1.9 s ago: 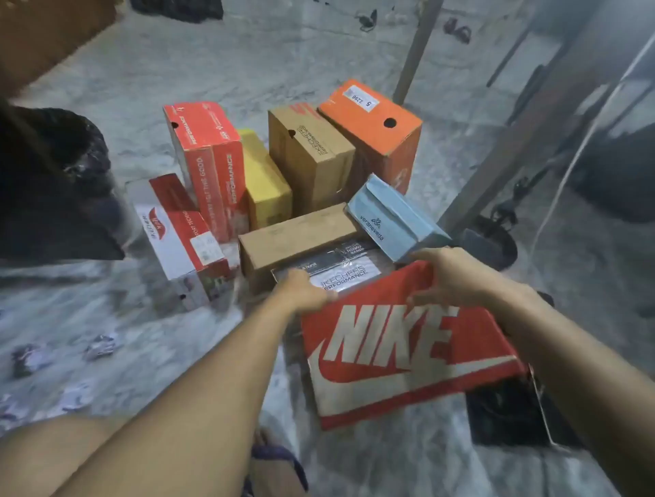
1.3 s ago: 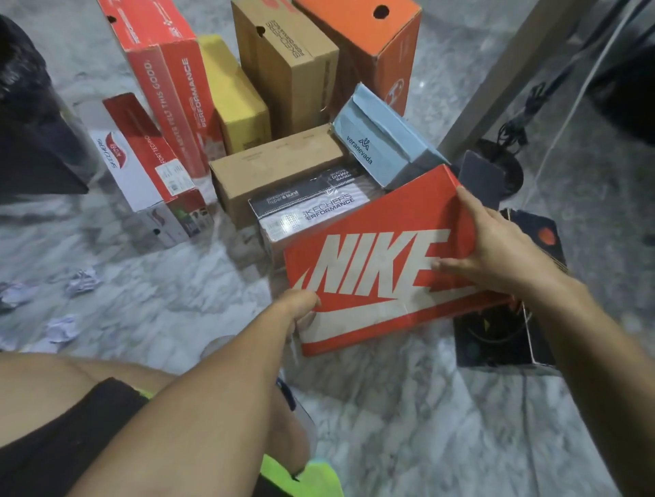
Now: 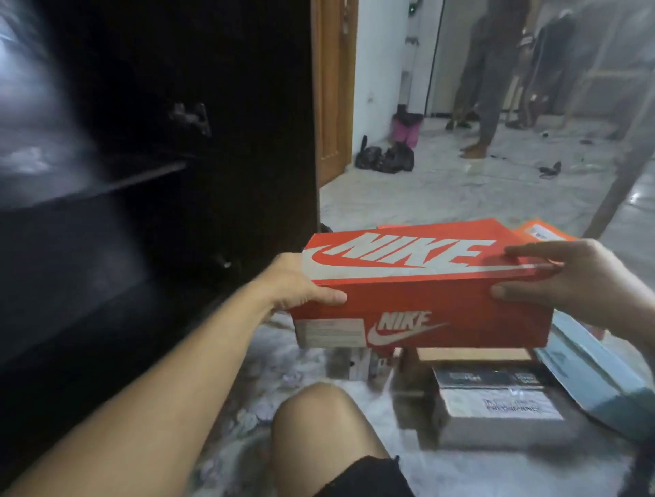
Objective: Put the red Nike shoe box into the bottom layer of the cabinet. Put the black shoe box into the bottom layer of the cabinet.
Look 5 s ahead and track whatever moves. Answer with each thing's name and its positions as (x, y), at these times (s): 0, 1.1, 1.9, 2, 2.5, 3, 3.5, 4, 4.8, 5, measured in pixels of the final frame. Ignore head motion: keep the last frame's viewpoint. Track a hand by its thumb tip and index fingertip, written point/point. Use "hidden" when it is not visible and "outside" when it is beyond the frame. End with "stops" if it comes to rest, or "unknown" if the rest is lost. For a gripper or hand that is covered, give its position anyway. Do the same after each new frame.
red Nike shoe box: (425, 287) (141, 300) (134, 290) (135, 288) (132, 280) (130, 273) (134, 279) stops
left hand: (347, 300)/(335, 277) (105, 347)/(88, 326) (116, 328)/(92, 324) (111, 324)/(85, 315) (106, 314)/(87, 301) (135, 310)/(110, 289) (266, 302)/(255, 280) (486, 370)/(467, 343) (641, 491)/(601, 455) (618, 481)/(594, 461)
right hand: (492, 297)/(499, 256) (201, 285)/(189, 274) (169, 305)/(168, 282) (170, 304)/(169, 276) (175, 291)/(163, 264) (189, 287)/(173, 266) (312, 291)/(309, 286) (529, 366)/(532, 361) outside outside

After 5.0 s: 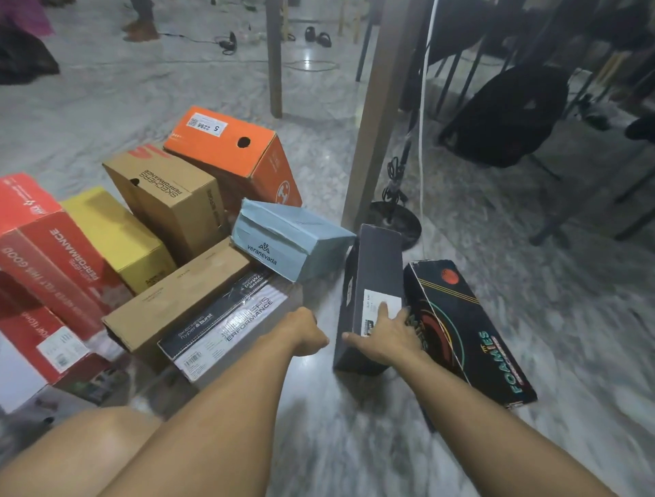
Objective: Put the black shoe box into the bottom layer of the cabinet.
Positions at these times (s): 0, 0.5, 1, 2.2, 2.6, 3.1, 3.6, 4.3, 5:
black Onitsuka Tiger shoe box: (370, 297) (349, 320) (326, 333) outside hidden hidden hidden hidden hidden
left hand: (325, 338)/(312, 329) (318, 346)/(305, 348) (293, 358)/(274, 357) outside unknown
right hand: (346, 332)/(385, 304) (378, 296)/(395, 260) (363, 313)/(378, 258) (57, 301)/(46, 243) outside outside outside unknown

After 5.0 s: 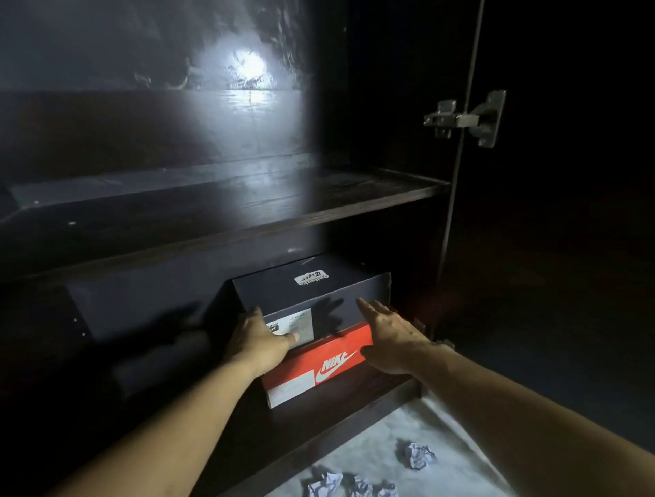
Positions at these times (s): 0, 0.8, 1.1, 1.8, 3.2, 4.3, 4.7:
black Onitsuka Tiger shoe box: (312, 300) (311, 320) stops

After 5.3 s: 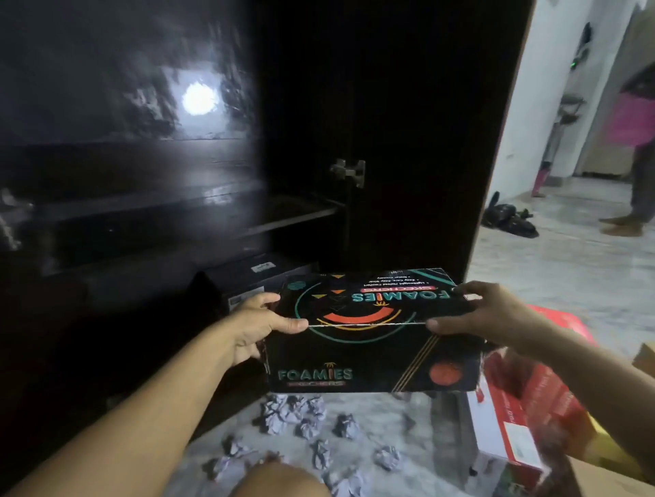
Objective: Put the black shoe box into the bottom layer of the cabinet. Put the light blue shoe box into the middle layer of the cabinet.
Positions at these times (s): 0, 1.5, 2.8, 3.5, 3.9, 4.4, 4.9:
black Foamies shoe box: (370, 330) (264, 258) (267, 263) stops
left hand: (309, 327)/(293, 293) (229, 263)/(211, 261) (435, 321)/(418, 315) outside outside outside outside
right hand: (430, 330)/(446, 296) (282, 273)/(285, 260) (483, 321)/(484, 313) outside outside outside outside

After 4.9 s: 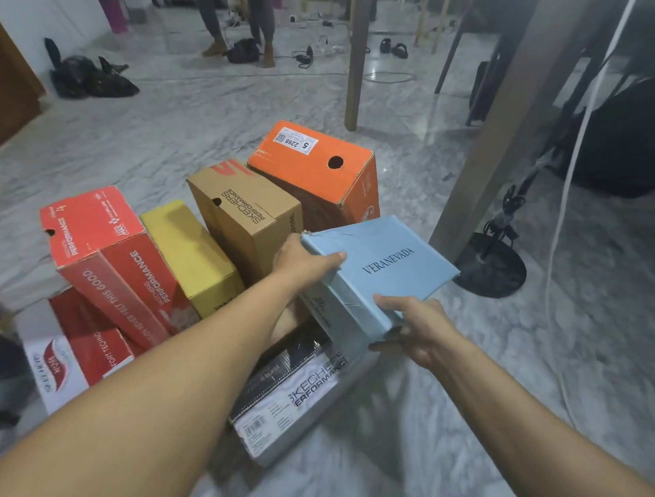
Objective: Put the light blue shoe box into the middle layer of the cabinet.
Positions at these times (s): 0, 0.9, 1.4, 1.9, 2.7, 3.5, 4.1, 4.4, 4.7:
light blue Veranevada shoe box: (374, 280) (325, 299) (206, 321) outside hidden hidden hidden hidden hidden
left hand: (344, 253)/(307, 240) (272, 304)/(260, 295) (65, 386)/(70, 339) unknown
right hand: (372, 303)/(379, 290) (390, 281)/(414, 260) (246, 281)/(280, 239) unknown

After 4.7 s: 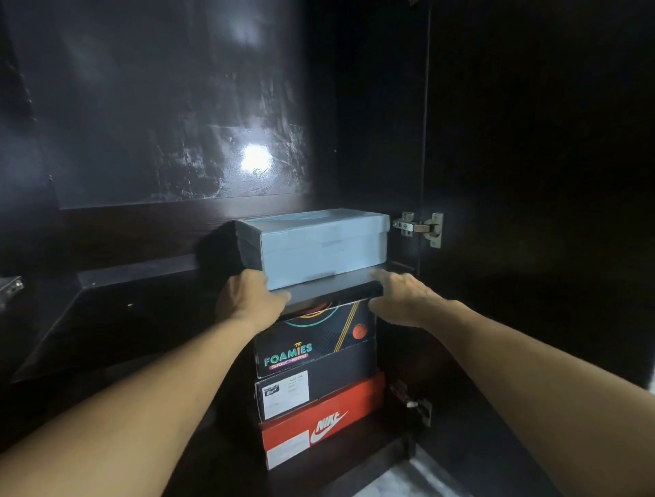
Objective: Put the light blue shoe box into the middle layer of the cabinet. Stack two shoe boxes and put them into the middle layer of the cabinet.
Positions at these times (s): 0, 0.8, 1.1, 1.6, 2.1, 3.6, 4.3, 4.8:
silver and black Skechers Performance shoe box: hidden hidden hidden hidden hidden hidden (421, 194) (324, 179)
left hand: (289, 289)/(271, 283) outside outside outside unknown
right hand: (377, 303)/(368, 281) outside unknown

